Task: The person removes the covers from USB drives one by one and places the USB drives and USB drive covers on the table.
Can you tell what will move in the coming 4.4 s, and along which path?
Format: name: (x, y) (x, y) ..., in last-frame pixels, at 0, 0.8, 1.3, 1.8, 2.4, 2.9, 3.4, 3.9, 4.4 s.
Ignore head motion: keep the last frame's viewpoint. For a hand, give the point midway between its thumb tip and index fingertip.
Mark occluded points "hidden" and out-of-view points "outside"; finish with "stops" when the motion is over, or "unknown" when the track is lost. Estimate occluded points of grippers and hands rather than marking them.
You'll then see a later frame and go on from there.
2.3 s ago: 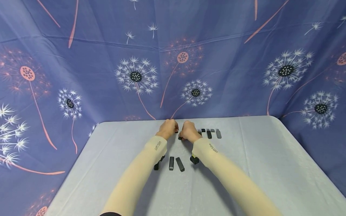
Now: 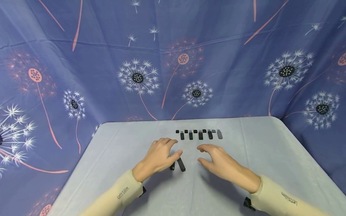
black USB drive: (182, 166) (182, 166) (182, 166) (181, 164) (182, 163) (186, 159) (192, 158) (197, 159) (197, 158)
small black USB cap: (180, 160) (180, 160) (180, 160) (179, 159) (178, 160) (182, 157) (187, 155) (192, 156) (192, 155)
left hand: (183, 147) (175, 151) (176, 157) (176, 163) (175, 168) (177, 167) (178, 161) (183, 152) (193, 148)
right hand: (201, 155) (196, 161) (188, 160) (183, 163) (184, 166) (187, 164) (193, 162) (198, 163) (198, 162)

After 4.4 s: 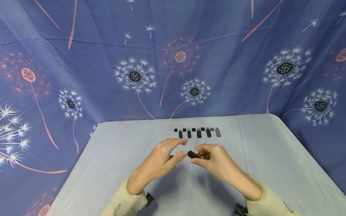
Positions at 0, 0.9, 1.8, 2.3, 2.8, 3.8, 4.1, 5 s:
black USB drive: (195, 157) (193, 156) (193, 158) (193, 157) (192, 156) (193, 157) (193, 159) (203, 151)
small black USB cap: (190, 154) (186, 153) (185, 156) (184, 153) (182, 151) (183, 153) (183, 155) (155, 133)
left hand: (191, 147) (196, 158) (194, 160) (194, 158) (191, 156) (193, 157) (193, 160) (165, 135)
right hand: (196, 161) (193, 161) (192, 164) (192, 161) (188, 158) (190, 161) (189, 162) (202, 155)

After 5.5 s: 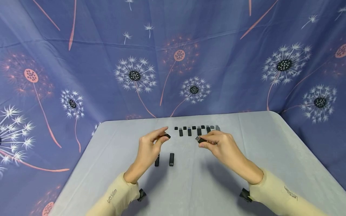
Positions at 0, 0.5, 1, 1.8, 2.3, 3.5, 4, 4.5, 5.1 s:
black USB drive: (201, 140) (200, 131) (201, 124) (187, 119) (178, 117) (172, 132) stops
small black USB cap: (168, 136) (166, 130) (163, 125) (166, 118) (164, 118) (166, 128) stops
left hand: (172, 133) (168, 130) (166, 125) (169, 118) (168, 117) (169, 128) (170, 128) (169, 126) (169, 124)
right hand: (203, 143) (203, 134) (205, 124) (191, 118) (182, 117) (175, 131) (176, 129) (177, 129) (183, 129)

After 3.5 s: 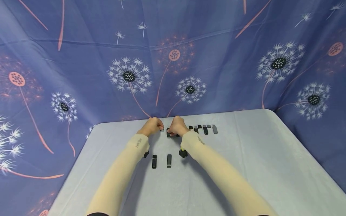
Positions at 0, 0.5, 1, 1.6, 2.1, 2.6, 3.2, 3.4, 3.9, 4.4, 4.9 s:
left hand: (166, 129) (166, 128) (165, 127) (166, 125) (172, 133) (174, 145) (171, 154) (169, 151) (163, 148) (162, 149) (160, 150)
right hand: (171, 132) (172, 130) (174, 130) (180, 130) (180, 141) (187, 149) (193, 152) (192, 154) (187, 153) (180, 157) (174, 164)

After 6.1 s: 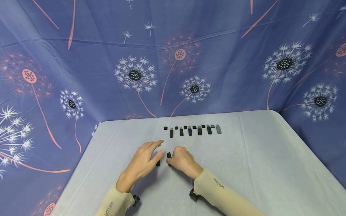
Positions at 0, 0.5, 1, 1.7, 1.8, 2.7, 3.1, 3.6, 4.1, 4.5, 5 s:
black USB drive: (170, 160) (173, 159) (180, 159) (190, 156) (192, 155) (198, 155) (195, 154) (194, 153) (195, 155) stops
small black USB cap: (169, 154) (170, 154) (176, 154) (186, 153) (188, 152) (192, 152) (189, 151) (188, 151) (187, 153) stops
left hand: (167, 147) (168, 148) (170, 152) (180, 151) (181, 151) (192, 152) (197, 152) (197, 154) (198, 157) stops
right hand: (174, 163) (176, 163) (182, 163) (193, 160) (195, 160) (199, 159) (195, 159) (195, 157) (196, 159) (192, 161) (194, 163)

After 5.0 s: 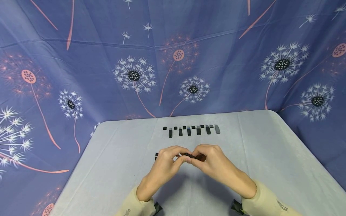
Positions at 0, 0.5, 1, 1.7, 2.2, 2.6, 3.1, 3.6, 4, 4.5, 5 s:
black USB drive: (194, 157) (193, 160) (194, 159) (192, 157) (192, 156) (190, 154) (189, 155) (200, 156) (199, 152) (202, 139) (194, 123)
small black USB cap: (185, 155) (185, 156) (186, 155) (185, 152) (185, 151) (183, 149) (182, 150) (150, 138) (157, 144) (158, 143) (160, 136)
left hand: (195, 159) (195, 160) (195, 157) (194, 155) (194, 154) (191, 152) (190, 155) (157, 138) (162, 145) (162, 144) (163, 137)
right hand: (192, 163) (195, 166) (195, 164) (193, 161) (193, 161) (189, 159) (190, 160) (202, 163) (202, 158) (206, 141) (199, 124)

